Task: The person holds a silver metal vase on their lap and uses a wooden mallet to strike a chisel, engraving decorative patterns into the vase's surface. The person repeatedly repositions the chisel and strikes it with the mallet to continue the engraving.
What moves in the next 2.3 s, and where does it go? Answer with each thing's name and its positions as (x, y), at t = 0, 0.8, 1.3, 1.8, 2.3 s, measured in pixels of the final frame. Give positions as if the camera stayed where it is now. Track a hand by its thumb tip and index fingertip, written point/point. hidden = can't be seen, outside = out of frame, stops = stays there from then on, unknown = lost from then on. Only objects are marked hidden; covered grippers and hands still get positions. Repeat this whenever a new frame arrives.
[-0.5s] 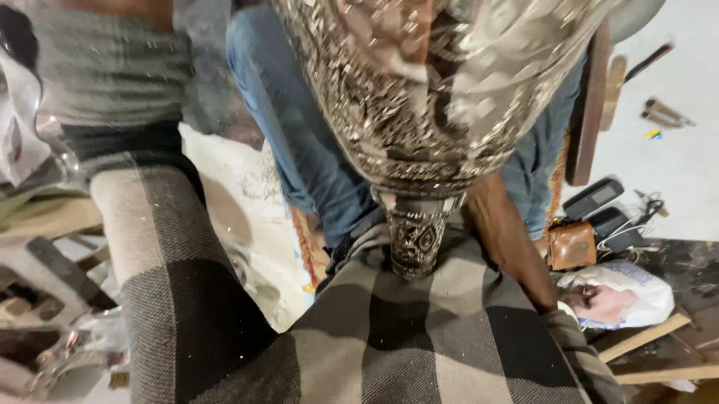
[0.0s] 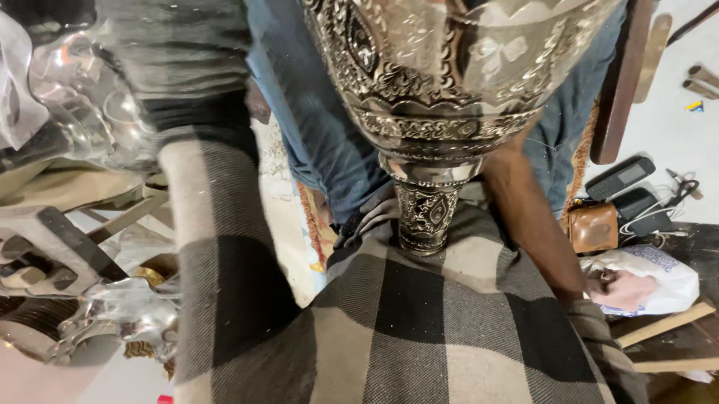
engraved silver vase: (438, 90) (423, 135) stops
wooden mallet stick: (621, 81) (604, 85) (655, 128) (569, 150) (579, 138)
right hand: (521, 26)/(486, 10) (574, 102)/(610, 72) (575, 173)/(613, 151) (550, 200)/(567, 198) (609, 227)/(608, 191)

